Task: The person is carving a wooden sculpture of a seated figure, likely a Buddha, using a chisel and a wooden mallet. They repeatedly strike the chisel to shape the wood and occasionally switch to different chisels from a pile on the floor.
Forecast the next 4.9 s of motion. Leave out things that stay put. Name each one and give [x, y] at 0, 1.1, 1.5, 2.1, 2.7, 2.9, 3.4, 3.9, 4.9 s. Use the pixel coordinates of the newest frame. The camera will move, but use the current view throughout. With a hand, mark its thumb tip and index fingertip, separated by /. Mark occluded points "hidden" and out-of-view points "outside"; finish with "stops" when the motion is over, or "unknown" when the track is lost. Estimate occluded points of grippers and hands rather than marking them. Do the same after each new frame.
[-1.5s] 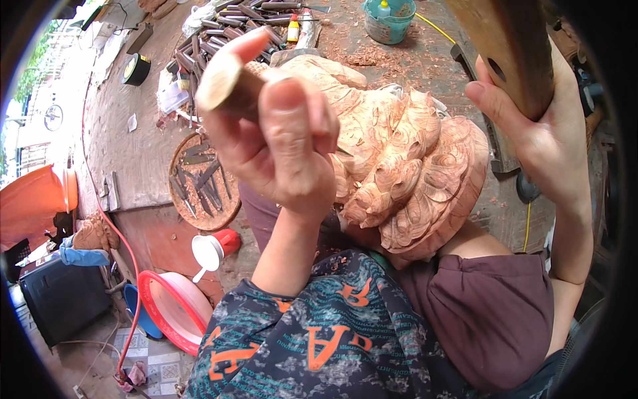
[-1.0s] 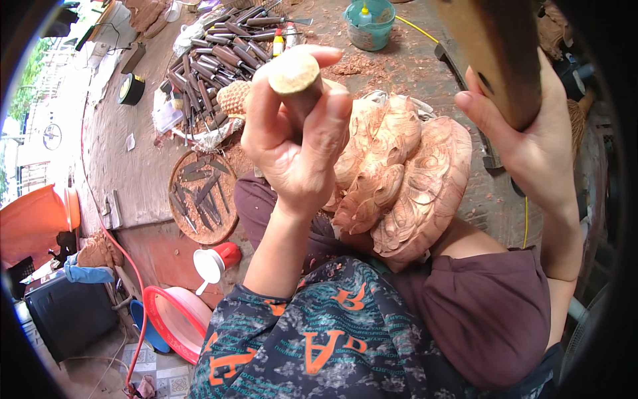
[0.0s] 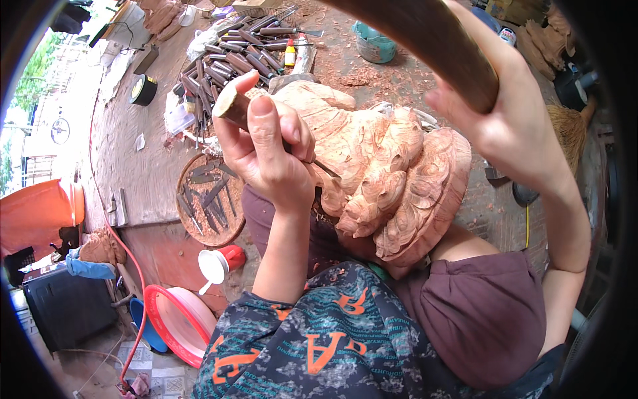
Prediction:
flat wooden mallet with holes: [439, 45] [255, 68] [265, 36] [244, 60] [325, 81] [404, 112] [452, 113] [452, 113] outside
narrow chisel with round wooden handle: [264, 125] [258, 143] [250, 152] [251, 153] [227, 174] [214, 178] [402, 247] [267, 96] [298, 79]
carved wooden seated Buddha statue: [364, 160] [364, 160] [364, 160] [364, 160] [364, 160] [355, 160] [362, 154] [366, 157] [350, 150]
left hand: [246, 99]/[247, 74] [234, 119]/[238, 106] [216, 129]/[221, 114] [226, 131]/[228, 117] [194, 156]/[205, 137] [193, 191]/[199, 140] [434, 284]/[445, 271] [211, 92]/[257, 62] [253, 56]/[295, 60]
right hand: [422, 80]/outside [358, 33]/[301, 29] [352, 52]/[294, 35] [355, 51]/[302, 31] [406, 109]/[352, 61] [435, 172]/[409, 105] [444, 183]/[447, 134] [445, 184]/[450, 136] outside

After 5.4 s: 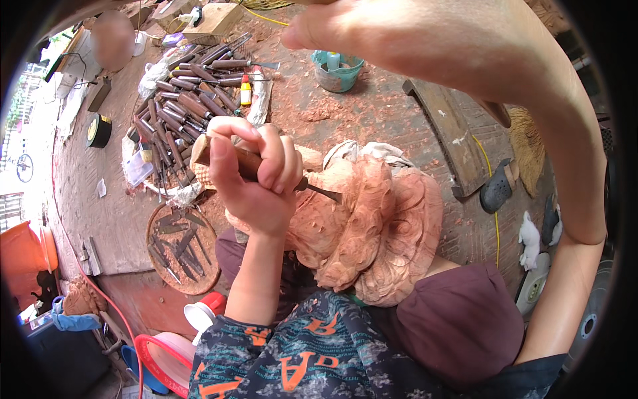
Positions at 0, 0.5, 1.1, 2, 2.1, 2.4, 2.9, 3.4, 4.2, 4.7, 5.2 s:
flat wooden mallet with holes: [493, 110] [263, 86] [256, 71] [278, 41] [446, 89] [388, 22] [443, 35] [411, 37] [447, 4] [406, 34] [442, 29]
narrow chisel with round wooden handle: [254, 167] [268, 166] [266, 156] [277, 145] [278, 144] [282, 142] [249, 162] [270, 152] [277, 143] [287, 140] [254, 164]
left hand: [201, 140]/[250, 135] [215, 132]/[255, 136] [233, 124]/[274, 138] [263, 112]/[286, 134] [253, 113]/[287, 132] [271, 107]/[292, 132] [207, 126]/[261, 143] [296, 115]/[294, 135] [298, 111]/[301, 131] [319, 110]/[318, 133] [269, 123]/[273, 148]
right hand: [344, 57]/[296, 22] [348, 48]/[296, 26] [350, 35]/[275, 2] [374, 42]/[302, 5] [388, 44]/outside [382, 47]/[331, 2] [403, 74]/[411, 48] [412, 71]/[384, 28] [413, 43]/[405, 21] [420, 68]/[383, 18] [425, 68]/[411, 35]

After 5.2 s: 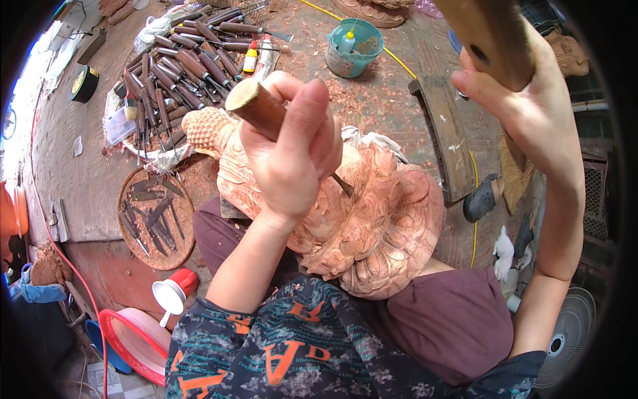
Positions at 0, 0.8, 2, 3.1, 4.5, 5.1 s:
flat wooden mallet with holes: [493, 45] [521, 69] [511, 118] [386, 34] [371, 61] [385, 157]
narrow chisel with round wooden handle: [279, 125] [301, 107] [320, 111] [357, 105] [342, 110] [163, 97]
left hand: [309, 82]/[304, 111] [339, 71]/[335, 102] [306, 70]/[305, 83] [346, 60]/[341, 90] [369, 88]/[362, 112] [183, 103]/[175, 89]
right hand: [468, 73]/[463, 40] [483, 68]/[486, 55] [471, 48]/outside [480, 60]/[443, 7] [455, 87]/[431, 45] [409, 168]/[402, 135]

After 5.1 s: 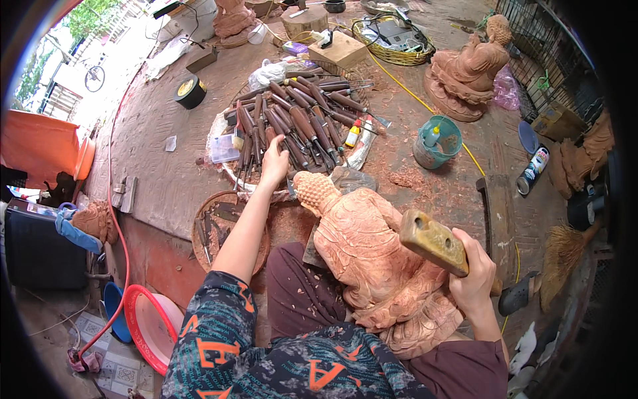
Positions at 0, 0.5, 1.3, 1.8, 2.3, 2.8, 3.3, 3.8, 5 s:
flat wooden mallet with holes: [441, 246] [443, 242] [443, 240] [444, 238] [445, 239] [444, 246] [443, 244] [442, 242] [418, 127]
narrow chisel with round wooden handle: [272, 142] [276, 155] [276, 155] [276, 155] [276, 155] hidden hidden hidden hidden
wide flat chisel with worn wooden handle: hidden hidden hidden hidden hidden [281, 94] [279, 93] [296, 96] [400, 201]
left hand: [287, 152]/[282, 137] [314, 158]/[316, 153] [310, 171]/[308, 168] [304, 173]/[302, 174] [270, 125]/[268, 123] [293, 102]/[289, 100] [294, 101]/[283, 96] [294, 90]/[305, 83] [396, 157]/[399, 164]

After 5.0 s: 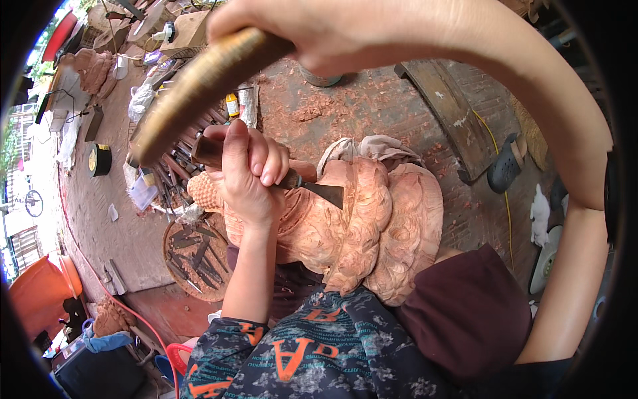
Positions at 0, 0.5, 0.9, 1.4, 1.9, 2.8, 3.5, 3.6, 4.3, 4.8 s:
flat wooden mallet with holes: [214, 85] [203, 67] [405, 68] [203, 78] [226, 88] [293, 20] [275, 53] [266, 46] [352, 12] [329, 20]
wide flat chisel with worn wooden handle: [261, 170] [258, 171] [254, 164] [263, 158] [267, 160] [278, 145] [286, 141] [284, 142] [266, 150] [269, 149]
left hand: [227, 127]/[230, 135] [242, 127]/[243, 139] [218, 112]/[228, 126] [239, 106]/[242, 124] [245, 104]/[246, 122] [273, 90]/[270, 111] [286, 86]/[288, 103] [282, 90]/[285, 106] [260, 95]/[259, 118] [268, 98]/[266, 116]
right hand: [264, 43]/[248, 24] [292, 45]/[263, 40] outside [282, 34]/[250, 24] [274, 29]/[259, 21] [318, 27]/[288, 12] [371, 40]/[339, 32] [363, 41]/[329, 34] [345, 48]/[307, 9] [347, 44]/[293, 25]

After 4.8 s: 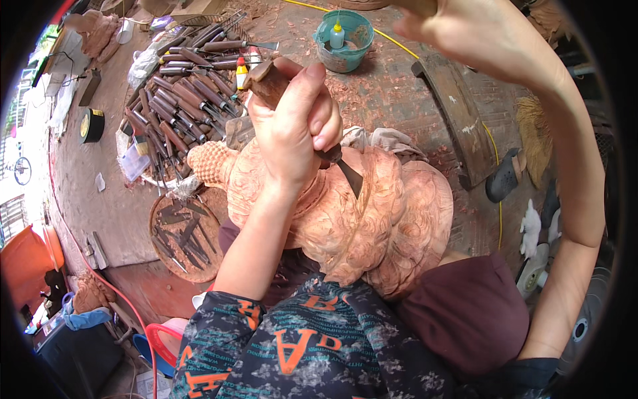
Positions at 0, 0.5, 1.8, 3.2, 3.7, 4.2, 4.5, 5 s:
flat wooden mallet with holes: [409, 5] [319, 33] [486, 75] [288, 5] outside outside [357, 5] outside
wide flat chisel with worn wooden handle: [304, 122] [307, 127] [289, 115] [297, 107] [320, 106] [340, 98] [316, 100] [341, 103]
left hand: [313, 67]/[306, 85] [314, 65]/[306, 89] [273, 56]/[272, 75] [300, 58]/[295, 82] [325, 54]/[321, 73] [356, 51]/[346, 70] [313, 40]/[311, 69] [364, 56]/[351, 80]
right hand: [421, 34]/outside [414, 37]/[380, 19] [397, 24]/outside [380, 9]/outside [402, 17]/outside [431, 9]/outside [420, 34]/[378, 1] [410, 31]/outside

